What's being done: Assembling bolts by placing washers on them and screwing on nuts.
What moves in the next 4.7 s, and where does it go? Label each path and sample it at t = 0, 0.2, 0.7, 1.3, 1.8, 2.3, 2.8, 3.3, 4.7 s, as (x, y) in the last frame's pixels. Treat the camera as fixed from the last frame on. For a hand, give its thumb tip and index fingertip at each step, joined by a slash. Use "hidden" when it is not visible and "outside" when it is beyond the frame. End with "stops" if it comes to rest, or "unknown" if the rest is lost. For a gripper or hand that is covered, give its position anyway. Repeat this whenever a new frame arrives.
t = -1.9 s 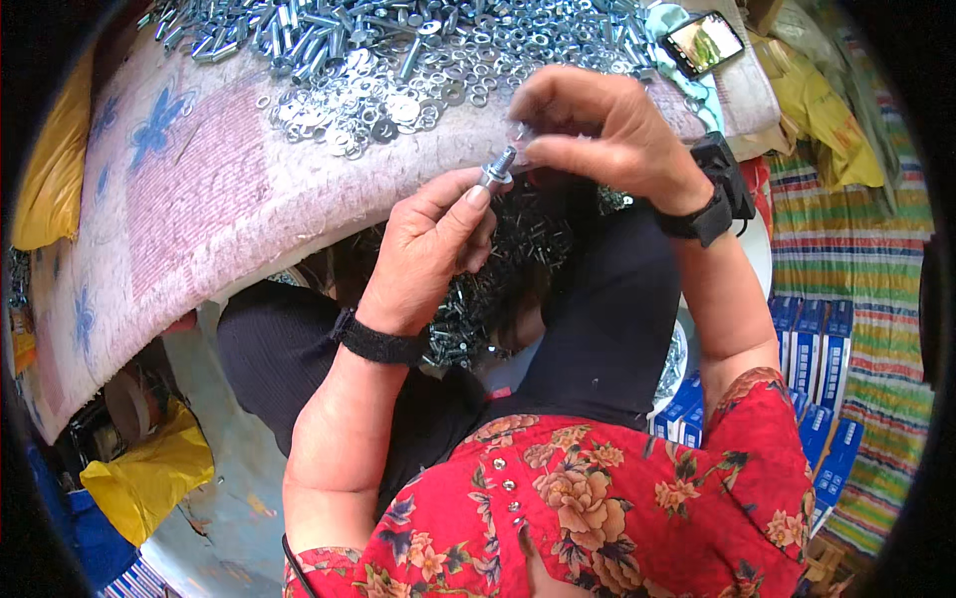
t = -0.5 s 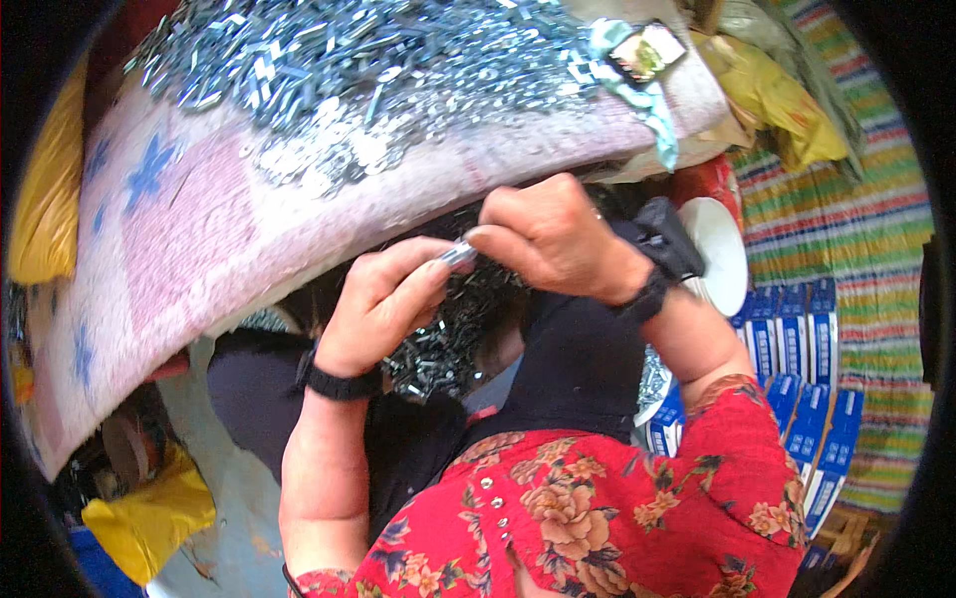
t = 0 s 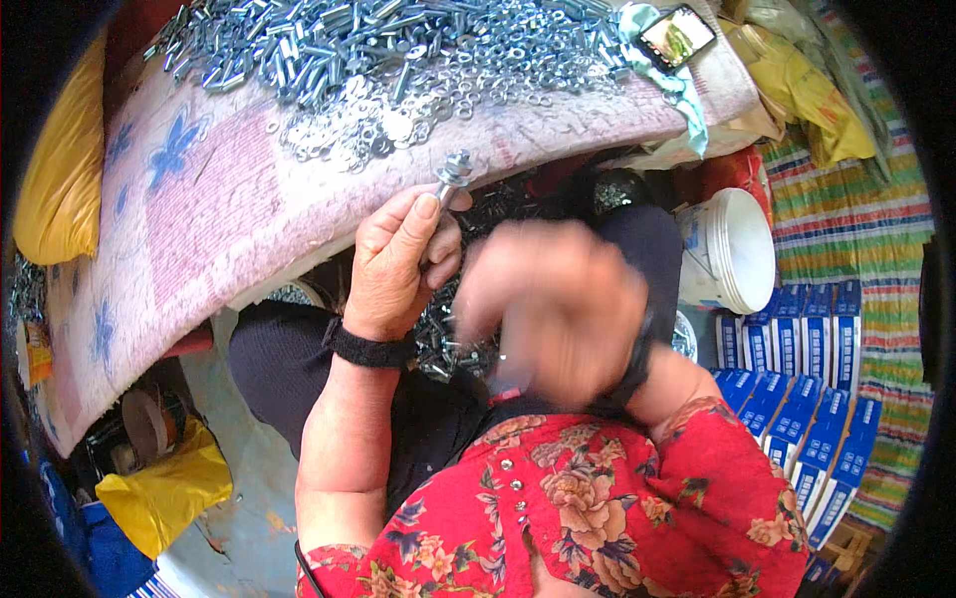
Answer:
silver bolt with sleeve and washer: (451, 179) (468, 209) hidden hidden hidden hidden hidden hidden hidden
silver hex nut: (459, 160) (482, 193) hidden hidden hidden hidden hidden hidden hidden
left hand: (429, 193)/(463, 201) (443, 214)/(475, 227) (488, 264)/(492, 228) (499, 266)/(503, 245) (638, 358)/(638, 357) (698, 425)/(667, 425) (692, 429)/(661, 419) (677, 436)/(659, 422) (677, 427)/(653, 417)
right hand: (487, 328)/(464, 263) (488, 209)/(477, 176) (625, 106)/(623, 112) (676, 48)/(674, 41) outside outside outside outside outside

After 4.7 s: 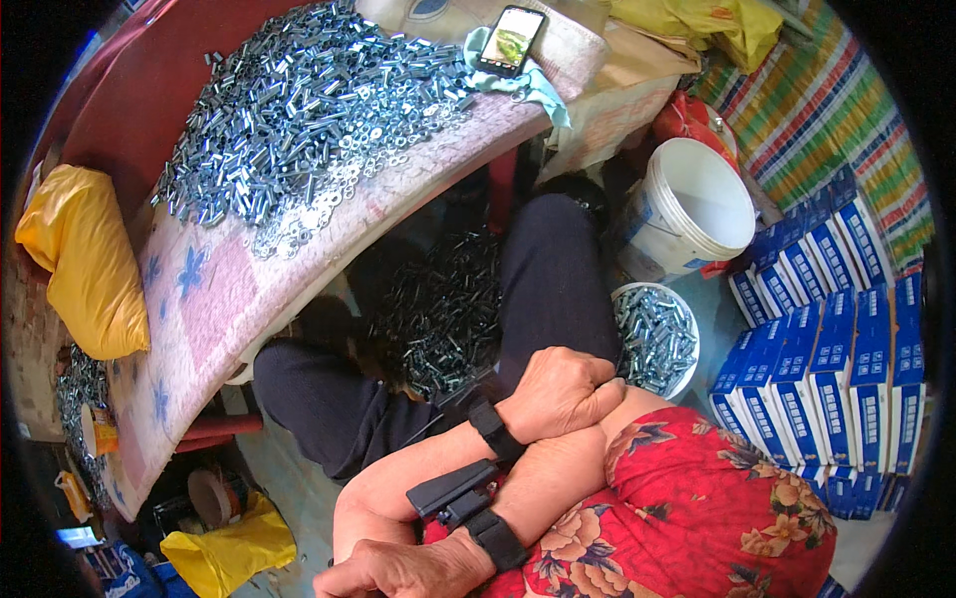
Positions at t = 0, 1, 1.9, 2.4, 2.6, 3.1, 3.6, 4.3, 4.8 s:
left hand: (620, 387)/(597, 385) (629, 391)/(610, 388) (647, 388)/(631, 384) (642, 396)/(629, 388) (629, 384)/(611, 378) (619, 378)/(611, 368) (617, 406)/(623, 385) (273, 241)/(277, 229) (335, 238)/(338, 220)
right hand: outside outside outside outside outside outside outside (328, 185)/(321, 184) (331, 219)/(335, 221)

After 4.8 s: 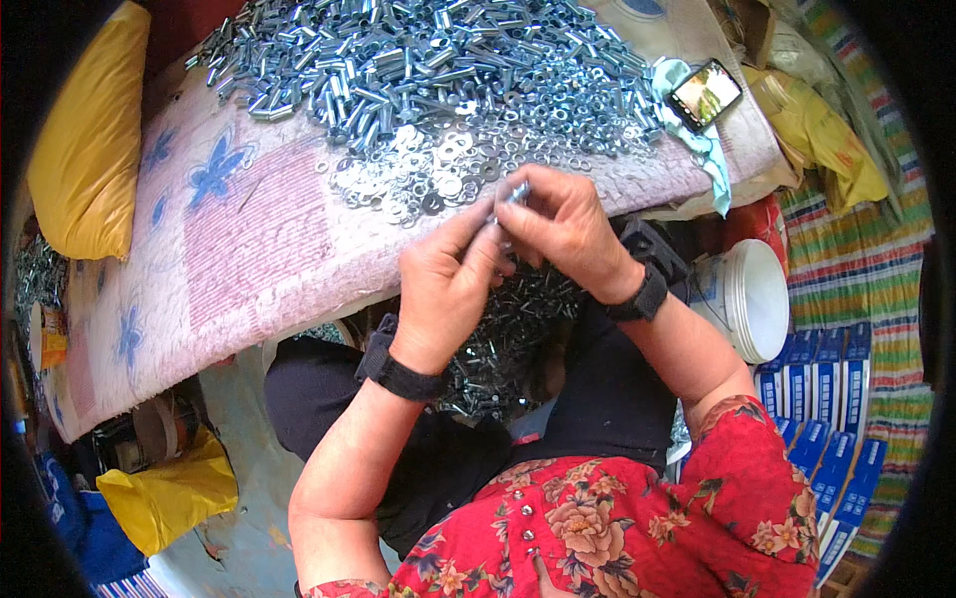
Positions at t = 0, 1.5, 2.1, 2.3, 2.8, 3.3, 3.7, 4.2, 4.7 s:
silver bolt: (508, 205) (504, 233) (501, 230) (486, 225) (479, 222) (501, 212) (508, 215) (501, 204) (501, 206)
metal sleeve tube: hidden (534, 205) (494, 241) (481, 237) (476, 233) (499, 224) stops
silver washer: hidden hidden hidden hidden hidden (503, 186) (502, 195) (501, 205) (501, 205)
left hand: (490, 228)/(493, 200) (495, 257)/(507, 244) (495, 263)/(503, 252) (481, 250)/(496, 244) (478, 248)/(497, 244) (496, 238)/(515, 248) (505, 233)/(523, 230) (500, 228)/(522, 223) (500, 224)/(522, 219)
right hand: (501, 203)/(498, 206) (546, 201)/(530, 150) (510, 193)/(507, 179) (499, 174)/(500, 152) (494, 181)/(493, 168) (513, 187)/(501, 178) (525, 224)/(506, 197) (516, 117)/(511, 105) (532, 110)/(525, 99)

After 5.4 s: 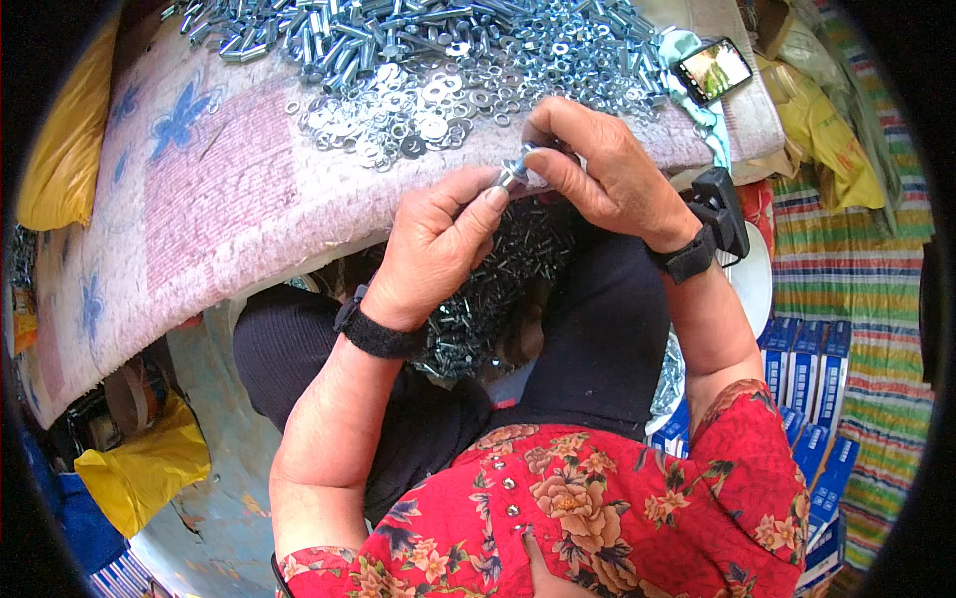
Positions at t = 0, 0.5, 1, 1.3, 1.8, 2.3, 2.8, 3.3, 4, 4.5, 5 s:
silver bolt: (509, 176) (562, 221) (496, 178) (513, 237) hidden hidden hidden hidden hidden hidden hidden
metal sleeve tube: (503, 182) (545, 225) (489, 191) (502, 242) hidden hidden hidden hidden hidden hidden hidden
silver washer: (514, 172) (565, 221) (496, 180) (528, 232) hidden hidden hidden hidden hidden hidden hidden
silver hex nut: (529, 154) (587, 210) (504, 159) (540, 225) hidden hidden hidden hidden hidden hidden hidden
silver bolt: hidden hidden hidden hidden hidden (419, 173) (448, 163) (491, 187) (483, 205) (471, 190) (470, 181)
metal sleeve tube: hidden hidden hidden hidden hidden (470, 6) (461, 19) (523, 160) (476, 217) (467, 202) (467, 193)
left hand: (502, 198)/(518, 189) (534, 238)/(543, 212) (479, 208)/(502, 209) (511, 259)/(491, 232) (482, 207)/(474, 183) (410, 152)/(440, 157) (458, 176)/(474, 162) (496, 203)/(495, 173) (488, 236)/(491, 205) (477, 217)/(485, 195) (477, 207)/(488, 190)
right hand: (530, 163)/(538, 142) (697, 84)/(592, 54) (521, 177)/(502, 143) (517, 180)/(553, 189) (464, 24)/(465, 13) (459, 20)/(455, 5) (473, 23)/(460, 9) (548, 164)/(533, 102) (513, 131)/(509, 107) (482, 106)/(489, 94) (508, 73)/(528, 79)

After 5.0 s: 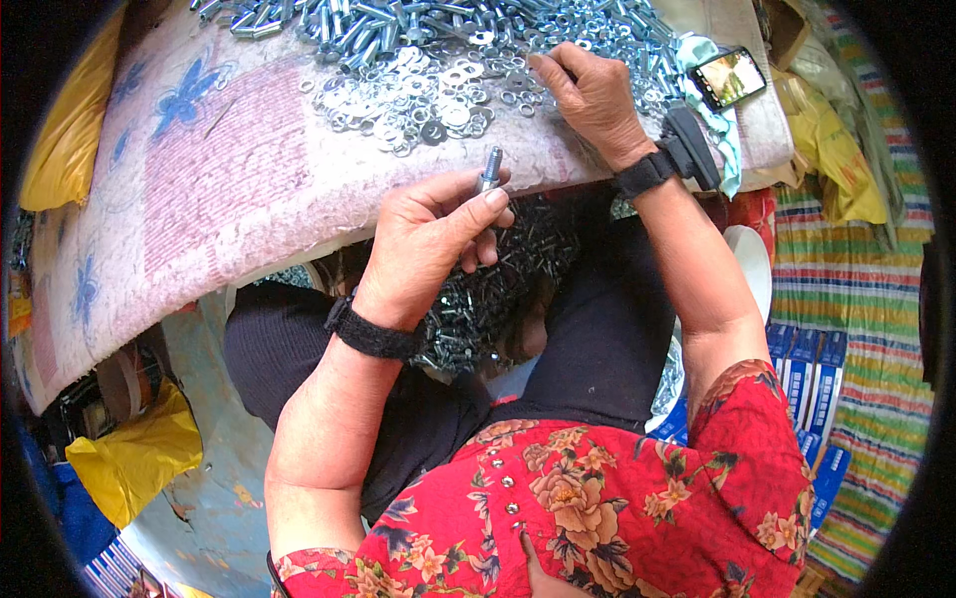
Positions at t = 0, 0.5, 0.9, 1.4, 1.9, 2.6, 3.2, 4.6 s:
silver bolt: (490, 170) (493, 172) (494, 168) (510, 166) (479, 144) (482, 153) (486, 154) (525, 194)
metal sleeve tube: (487, 182) (490, 183) (491, 179) (507, 173) hidden hidden hidden hidden
silver washer: hidden hidden hidden (516, 157) (479, 155) (482, 161) (485, 160) (532, 191)
silver hex nut: hidden hidden hidden hidden hidden hidden (555, 71) (544, 190)
left hand: (497, 197)/(507, 181) (499, 197)/(506, 181) (494, 189)/(513, 181) (507, 193)/(506, 164) (480, 181)/(493, 168) (481, 184)/(495, 170) (483, 180)/(497, 167) (526, 211)/(535, 194)
right hand: (531, 65)/(550, 72) (525, 113)/(538, 111) (530, 100)/(532, 97) (532, 131)/(494, 120) (523, 57)/(510, 38) (574, 60)/(556, 36) (566, 81)/(558, 62) (546, 181)/(533, 119)

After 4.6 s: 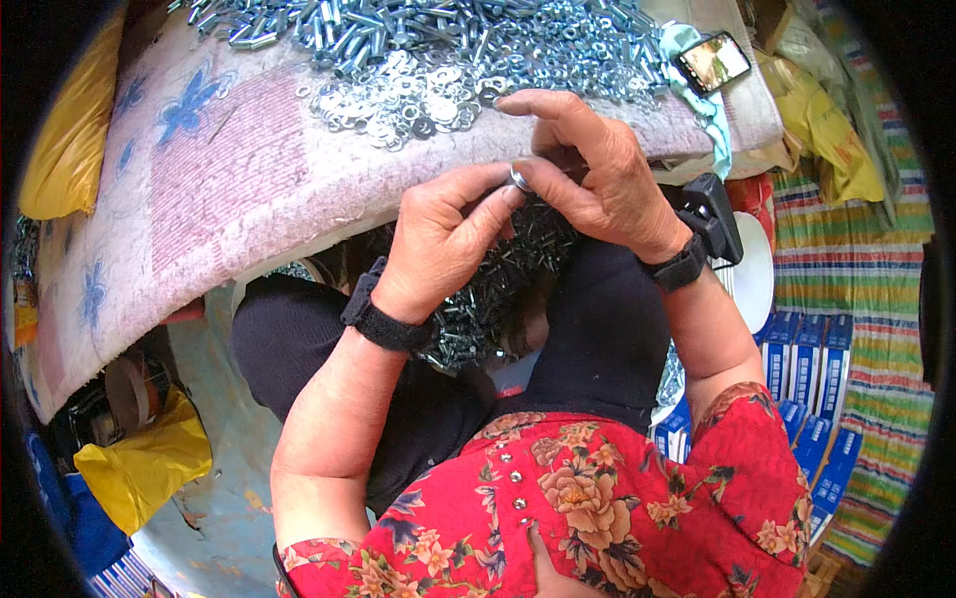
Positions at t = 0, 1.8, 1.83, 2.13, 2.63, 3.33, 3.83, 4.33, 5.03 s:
silver bolt: hidden hidden hidden (512, 42) (438, 151) (439, 138) (513, 217) (483, 174) (511, 181)
metal sleeve tube: hidden hidden hidden hidden hidden (462, 58) (528, 203) (479, 188) (503, 190)
silver washer: hidden hidden hidden hidden hidden hidden hidden (489, 100) (529, 162)
left hand: (514, 197)/(522, 181) (531, 244)/(521, 210) (529, 240)/(521, 209) (476, 167)/(486, 143) (426, 161)/(447, 154) (431, 162)/(446, 146) (513, 230)/(511, 185) (476, 198)/(489, 180) (500, 204)/(509, 180)
right hand: (529, 165)/(511, 107) (501, 60)/(474, 58) (503, 59)/(475, 57) (523, 33)/(523, 26) (414, 54)/(396, 52) (471, 71)/(456, 29) (515, 215)/(530, 209) (501, 107)/(491, 86) (542, 159)/(534, 146)

